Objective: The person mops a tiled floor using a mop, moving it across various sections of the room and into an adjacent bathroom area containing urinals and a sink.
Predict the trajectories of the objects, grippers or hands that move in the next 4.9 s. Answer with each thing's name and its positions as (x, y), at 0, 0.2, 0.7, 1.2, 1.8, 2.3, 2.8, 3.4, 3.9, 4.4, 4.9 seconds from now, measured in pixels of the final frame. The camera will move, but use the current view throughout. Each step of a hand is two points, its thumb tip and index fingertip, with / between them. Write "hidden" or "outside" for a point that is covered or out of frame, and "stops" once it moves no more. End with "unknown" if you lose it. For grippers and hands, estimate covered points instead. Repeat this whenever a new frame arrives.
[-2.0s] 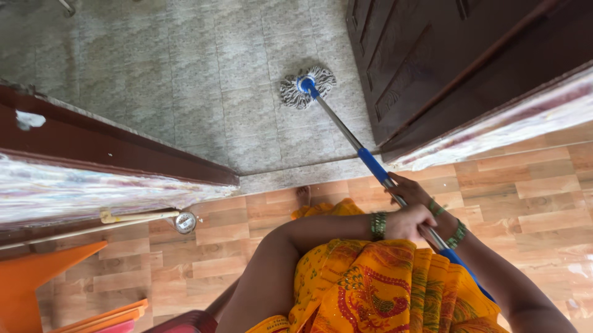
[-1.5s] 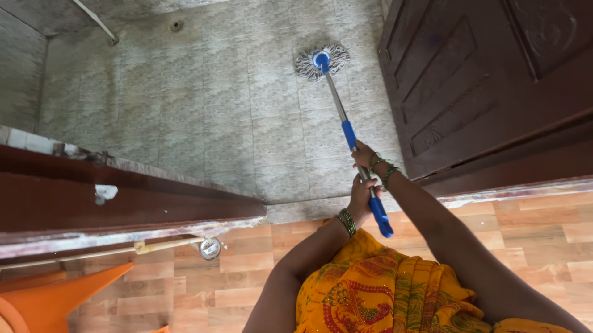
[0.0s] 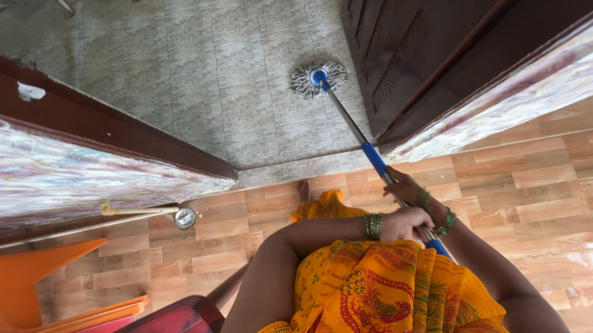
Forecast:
blue-handled string mop: (372, 154) (357, 124) (321, 94) (340, 114) (401, 187) (353, 118) (327, 92) (372, 164) (387, 182) (325, 120) (308, 112)
left hand: (431, 222)/(426, 222) (405, 181)/(402, 181) (344, 140)/(341, 137) (377, 166)/(364, 156) (484, 268)/(484, 284) (404, 166)/(398, 167) (357, 131)/(347, 126) (458, 225)/(455, 232) (472, 239)/(474, 250) (368, 150)/(367, 150) (349, 139)/(348, 140)
right hand: (384, 190)/(384, 165) (365, 156)/(366, 135) (322, 124)/(326, 109) (345, 148)/(347, 121) (435, 238)/(421, 213) (367, 153)/(362, 128) (335, 125)/(328, 102) (400, 204)/(383, 179) (421, 226)/(408, 196) (345, 149)/(326, 133) (325, 139)/(312, 124)

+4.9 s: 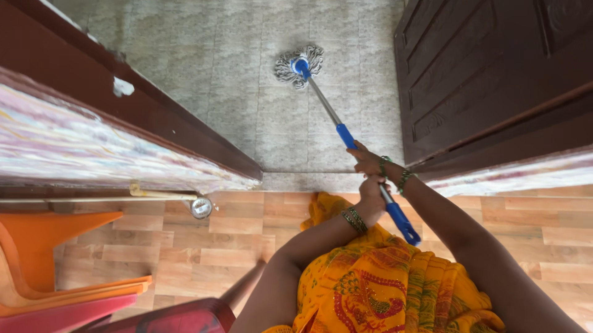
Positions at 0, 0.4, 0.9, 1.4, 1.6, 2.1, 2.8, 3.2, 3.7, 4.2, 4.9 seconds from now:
blue-handled string mop: (345, 135) (398, 203) (415, 237) (333, 158) (313, 143) (350, 186) (413, 255) (359, 187) (293, 140) (339, 156) (396, 207)
left hand: (384, 178)/(382, 178) (489, 261)/(489, 264) (521, 313)/(527, 328) (380, 191)/(378, 189) (348, 176)/(347, 177) (418, 219)/(419, 221) (545, 328)/outside (433, 220)/(434, 224) (328, 167)/(322, 161) (399, 188)/(401, 193) (474, 276)/(472, 285)
right hand: (357, 169)/(346, 148) (440, 255)/(420, 230) (462, 287)/(443, 256) (350, 191)/(336, 165) (326, 176)/(311, 154) (380, 220)/(368, 202) (462, 302)/(441, 271) (391, 217)/(376, 194) (309, 164)/(301, 161) (364, 181)/(352, 171) (433, 262)/(429, 254)

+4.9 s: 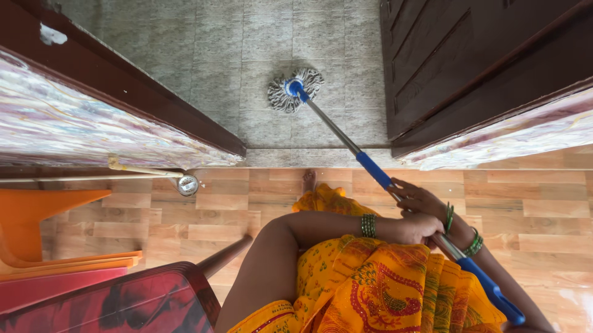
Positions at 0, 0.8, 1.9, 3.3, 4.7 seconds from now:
blue-handled string mop: (370, 166) (294, 57) (267, 158) (296, 70) (295, 70)
left hand: (444, 227)/(443, 236) (317, 93)/(314, 93) (243, 214)/(249, 202) (297, 102)/(298, 89) (297, 90)/(297, 91)
right hand: (405, 215)/(400, 207) (297, 88)/(296, 86) (252, 201)/(250, 186) (296, 101)/(288, 90) (291, 88)/(284, 81)

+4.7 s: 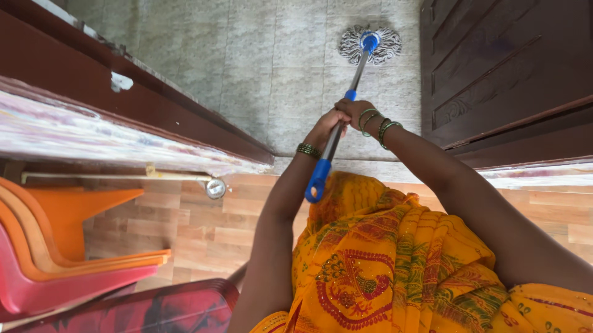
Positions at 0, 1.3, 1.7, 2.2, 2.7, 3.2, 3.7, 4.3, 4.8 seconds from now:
blue-handled string mop: (349, 98) (322, 126) (368, 46) (352, 53) (295, 149) (286, 163) (304, 58) (300, 79) (281, 188)
left hand: (348, 119)/(348, 118) (317, 149)/(319, 136) (371, 68)/(369, 60) (353, 76)/(349, 65) (288, 184)/(287, 174) (277, 198)/(278, 196) (309, 75)/(308, 72) (302, 100)/(301, 95) (275, 223)/(277, 215)
right hand: (343, 118)/(336, 109) (311, 145)/(304, 130) (365, 68)/(354, 48) (347, 68)/(346, 65) (289, 181)/(286, 175) (280, 196)/(280, 193) (305, 74)/(298, 71) (308, 100)/(295, 91) (288, 219)/(277, 210)

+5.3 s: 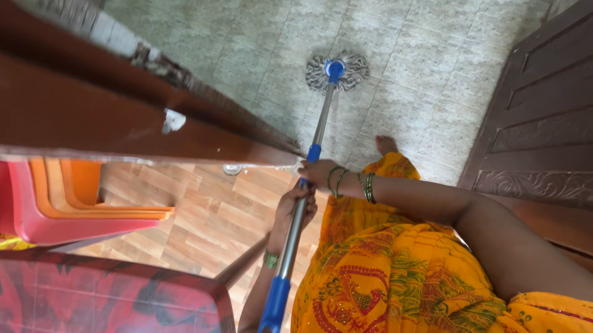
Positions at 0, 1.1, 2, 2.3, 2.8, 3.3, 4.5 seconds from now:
blue-handled string mop: (313, 154) (316, 96) (309, 164) (325, 68) (327, 65) (319, 186) (331, 82)
left hand: (307, 189)/(309, 187) (315, 124)/(315, 116) (307, 198)/(308, 197) (330, 93)/(331, 89) (334, 85)/(333, 81) (316, 224)/(316, 210) (339, 100)/(340, 98)
right hand: (314, 182)/(307, 175) (322, 124)/(311, 111) (308, 192)/(304, 182) (330, 97)/(320, 82) (340, 89)/(321, 73) (319, 208)/(314, 204) (342, 105)/(329, 93)

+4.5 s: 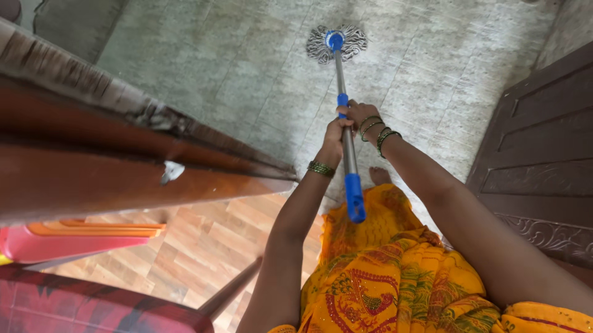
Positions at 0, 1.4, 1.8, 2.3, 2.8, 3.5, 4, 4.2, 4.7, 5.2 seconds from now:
blue-handled string mop: (343, 104) (331, 172) (381, 74) (350, 122) (324, 208) (413, 97) (411, 110) (373, 143) (320, 208) (380, 151)
left hand: (350, 122)/(350, 119) (316, 201)/(319, 200) (381, 94)/(380, 94) (338, 151)/(342, 140) (290, 239)/(300, 232) (395, 115)/(398, 120) (396, 134)/(400, 129) (347, 162)/(354, 157) (279, 227)/(291, 220) (350, 173)/(357, 168)
right hand: (353, 126)/(340, 114) (323, 194)/(322, 189) (382, 98)/(375, 83) (343, 146)/(340, 135) (305, 233)/(303, 225) (400, 120)/(397, 111) (394, 141)/(394, 119) (353, 161)/(352, 153) (291, 225)/(292, 218) (354, 169)/(353, 163)

